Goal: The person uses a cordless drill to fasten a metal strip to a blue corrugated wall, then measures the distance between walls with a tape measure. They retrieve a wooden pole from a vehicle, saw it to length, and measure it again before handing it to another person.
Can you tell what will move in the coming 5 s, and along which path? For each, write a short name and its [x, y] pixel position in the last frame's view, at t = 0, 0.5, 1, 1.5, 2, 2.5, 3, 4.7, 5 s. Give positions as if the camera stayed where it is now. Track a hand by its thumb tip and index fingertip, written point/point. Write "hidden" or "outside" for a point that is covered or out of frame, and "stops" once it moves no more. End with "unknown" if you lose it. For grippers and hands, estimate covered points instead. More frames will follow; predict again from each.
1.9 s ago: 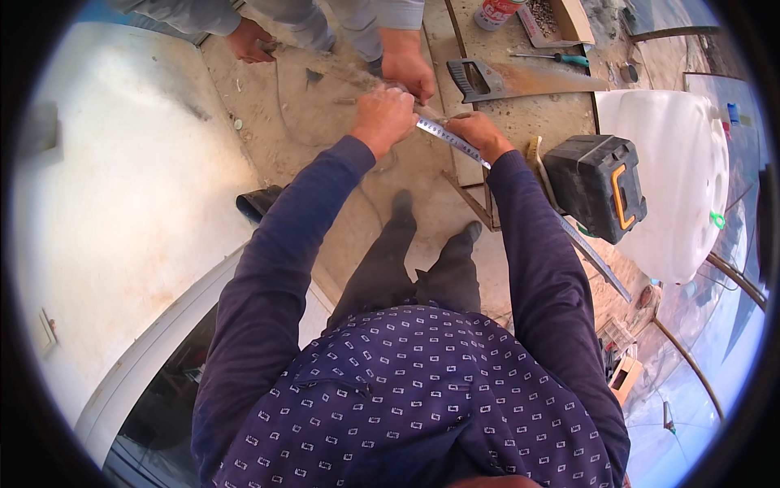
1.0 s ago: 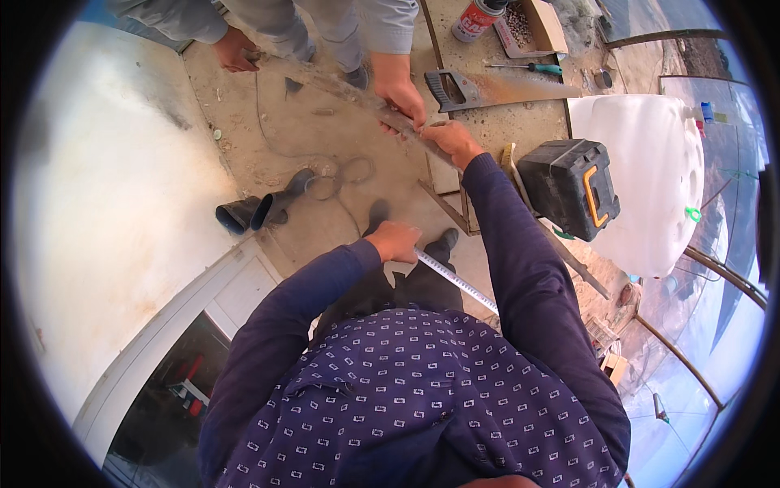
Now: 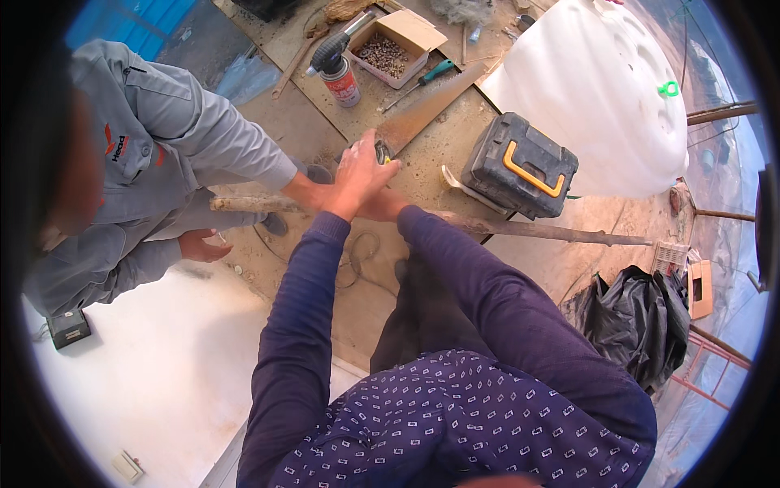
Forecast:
tape measure: [383, 152] [446, 149] stops
long wooden pole: [445, 218] [437, 226] [437, 241] [377, 222] [366, 225] [366, 227] [374, 232] [387, 221] [377, 245]
rusty hand saw: [424, 112] [424, 112] [408, 127] [363, 220] [308, 242] [309, 240] [314, 242] [287, 240] [285, 229]
left hand: [394, 168]/[372, 137] [374, 172]/[366, 167] [359, 176]/[357, 169] [337, 306]/[330, 308] [309, 333]/[325, 331] [292, 317]/[300, 312] [289, 310]/[307, 301] [286, 308]/[296, 304] [283, 320]/[285, 308]
right hand: [352, 209]/[356, 193] [356, 209]/[357, 198] [335, 222]/[343, 223] [323, 218]/[344, 213] [322, 222]/[337, 219] [320, 223]/[338, 222] [338, 221]/[347, 223] [356, 232]/[350, 200] [408, 274]/[400, 257]

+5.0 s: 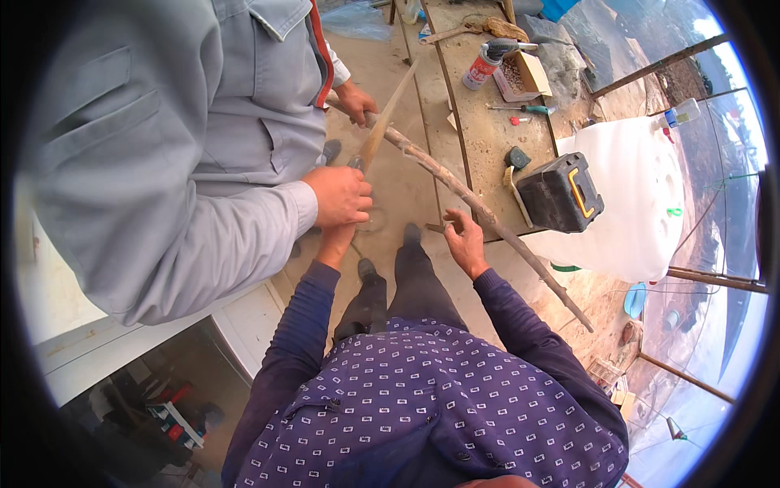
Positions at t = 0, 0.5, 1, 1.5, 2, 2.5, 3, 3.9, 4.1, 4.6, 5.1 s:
white-framed glass door with handle: [158, 403] [158, 403] [158, 403] [175, 449] [237, 336] [333, 225] [349, 192] stops
left hand: [339, 190]/[354, 179] [328, 302]/[319, 292] [367, 445]/[362, 443] [398, 472]/[396, 468] [369, 467]/[354, 468] [386, 448]/[380, 443] [331, 418]/[327, 412] [226, 402]/[227, 400] [230, 421]/[230, 421] [275, 468]/[277, 467] [269, 461]/[272, 460]
right hand: [448, 225]/[448, 209] [398, 282]/[396, 279] [311, 457]/[302, 459] [313, 479]/[309, 471] [363, 453]/[353, 452] [410, 417]/[394, 415] [443, 370]/[445, 360] [297, 356]/[302, 354] [280, 367]/[285, 367] [225, 355]/[230, 354] [185, 367]/[187, 365]

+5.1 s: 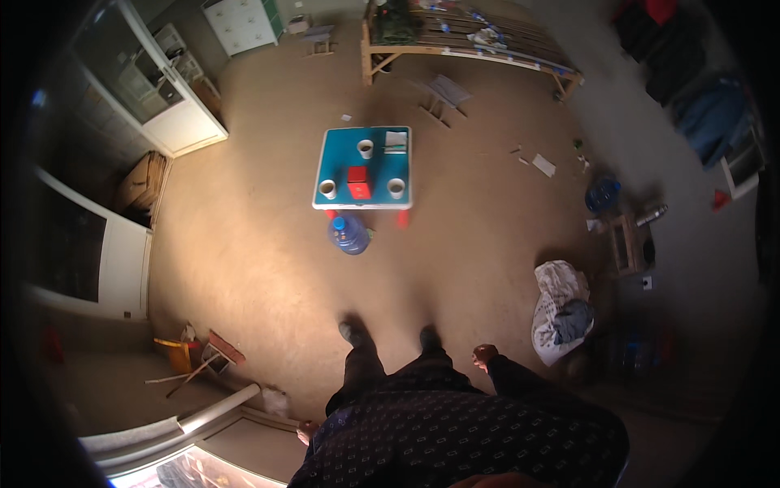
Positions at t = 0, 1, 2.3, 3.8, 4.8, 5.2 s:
left hand: [308, 419]/[309, 419] [207, 316]/[212, 318] [133, 225]/[134, 225] [118, 217]/[119, 220] [112, 253]/[113, 256] [101, 259]/[101, 260]
right hand: [469, 354]/[469, 355] [270, 177]/[270, 176] [185, 146]/[191, 145] [158, 151]/[159, 154] [127, 197]/[128, 198] [117, 202]/[118, 203]

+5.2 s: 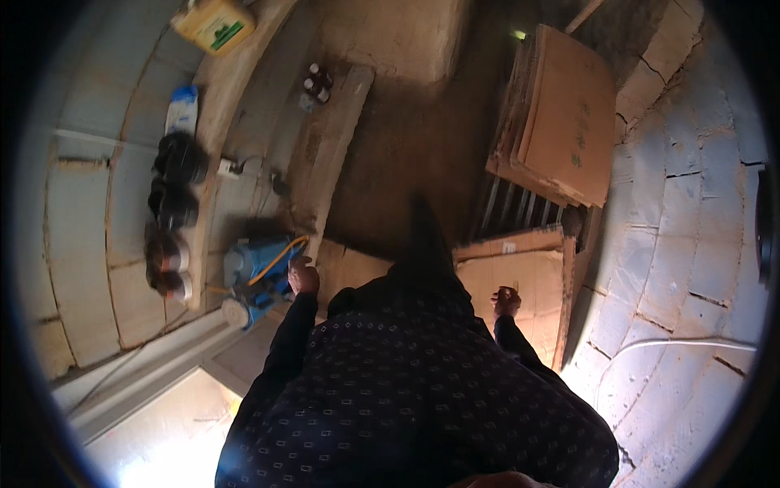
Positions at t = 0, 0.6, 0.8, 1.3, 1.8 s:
left hand: [308, 266]/[308, 261] [403, 93]/[404, 91] [447, 67]/[445, 68] [514, 22]/[510, 23] outside
right hand: [501, 288]/[498, 287] [500, 126]/[498, 126] [507, 94]/[503, 95] [519, 10]/[512, 11] outside/[522, 2]

